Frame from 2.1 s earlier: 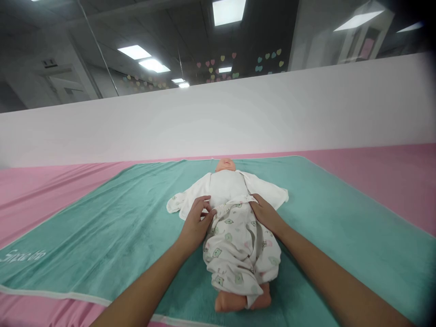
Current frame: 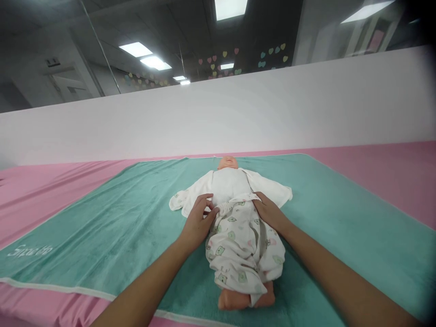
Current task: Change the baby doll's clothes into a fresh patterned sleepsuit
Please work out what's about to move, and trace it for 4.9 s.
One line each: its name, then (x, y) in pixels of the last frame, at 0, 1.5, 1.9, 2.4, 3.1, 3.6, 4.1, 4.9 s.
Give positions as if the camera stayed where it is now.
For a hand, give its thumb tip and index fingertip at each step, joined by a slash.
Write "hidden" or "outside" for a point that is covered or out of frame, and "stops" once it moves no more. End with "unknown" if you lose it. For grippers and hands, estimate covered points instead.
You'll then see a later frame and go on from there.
patterned baby pants: (244, 243) (244, 243) (244, 243) (244, 244) (243, 244) (237, 236) (238, 236) (241, 231)
left hand: (215, 207)/(215, 213) (216, 208)/(214, 213) (216, 208)/(215, 213) (217, 208)/(214, 213) (212, 204)/(211, 211) (213, 186)/(211, 191) (220, 192)/(215, 196) (207, 194)/(208, 192)
right hand: (255, 197)/(248, 198) (254, 197)/(248, 197) (254, 197)/(248, 197) (255, 198)/(248, 198) (255, 199)/(248, 186) (257, 194)/(251, 193) (249, 190)/(240, 186) (244, 184)/(247, 188)

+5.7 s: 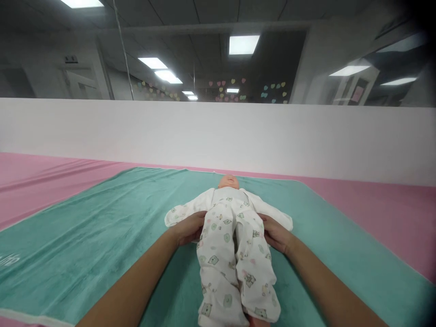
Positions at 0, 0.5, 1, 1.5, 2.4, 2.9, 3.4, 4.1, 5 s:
right hand: (253, 226)/(243, 216) (249, 217)/(243, 207) (254, 214)/(247, 209) (251, 217)/(247, 208) (251, 216)/(258, 219) (251, 216)/(247, 213) (255, 215)/(251, 215) (249, 207)/(250, 209) (233, 193)/(238, 196)

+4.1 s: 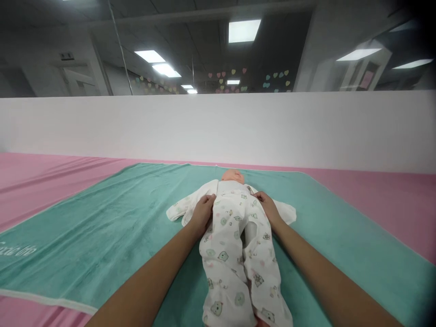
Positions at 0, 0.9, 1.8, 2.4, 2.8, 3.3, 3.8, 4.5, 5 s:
patterned baby pants: (242, 249) (239, 244) (239, 245) (245, 244) (244, 245) (242, 244) (241, 247) (255, 257) (264, 264)
left hand: (217, 195)/(216, 202) (212, 196)/(207, 201) (216, 209)/(221, 203) (220, 205)/(218, 202) (217, 203)/(216, 197) (209, 199)/(211, 197) (211, 219)/(211, 218) (239, 311)/(244, 283) (243, 313)/(240, 300)
right hand: (251, 197)/(253, 200) (235, 184)/(241, 187) (252, 202)/(251, 204) (255, 201)/(255, 202) (256, 203)/(256, 203) (258, 204)/(257, 203) (263, 217)/(267, 226) (264, 272)/(277, 280) (267, 254)/(280, 267)

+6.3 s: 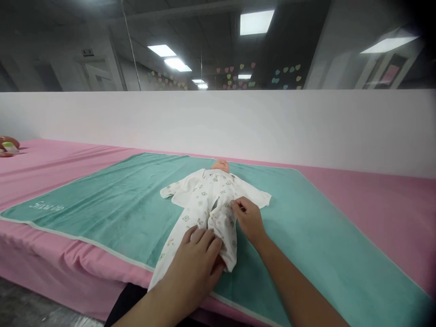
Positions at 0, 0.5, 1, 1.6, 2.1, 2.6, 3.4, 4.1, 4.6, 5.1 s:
patterned baby pants: (203, 225) (204, 224) (204, 222) (202, 227) (202, 226) (203, 229) (204, 235) stops
patterned baby top: (216, 181) (216, 181) (216, 181) (216, 181) (216, 181) (216, 181) (217, 182) (217, 182) (211, 181) (207, 183)
left hand: (219, 261)/(223, 251) (210, 266)/(220, 265) (189, 267)/(202, 261) (211, 277)/(226, 270) (195, 258)/(208, 247) (189, 287)/(204, 272) (180, 197)/(174, 201) (178, 191)/(177, 193) (188, 207)/(190, 206) (186, 211)/(192, 205)
right hand: (234, 202)/(236, 211) (235, 200)/(234, 200) (223, 211)/(217, 201) (231, 202)/(230, 200) unknown

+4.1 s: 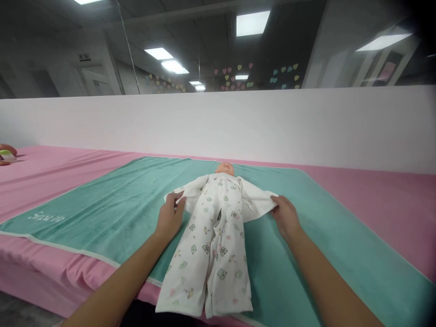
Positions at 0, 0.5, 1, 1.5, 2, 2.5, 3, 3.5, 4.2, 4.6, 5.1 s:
patterned baby top: (223, 186) (211, 184) (202, 186) (205, 190) (213, 191) (220, 193) (220, 193) (220, 193) (219, 195) stops
left hand: (184, 198)/(182, 200) (195, 215)/(198, 214) (194, 219)/(200, 213) (195, 217)/(200, 212) (191, 213)/(196, 208) (197, 211)/(190, 218) (199, 216)/(189, 223) (209, 177)/(210, 176) (215, 173)/(217, 175) (213, 176)/(214, 180) (216, 172)/(218, 171)
right hand: (272, 196)/(269, 197) (239, 180)/(239, 182) (201, 181)/(205, 186) (204, 173)/(204, 170) (221, 171)/(221, 172) (224, 173)/(222, 174) (228, 169)/(225, 174) unknown

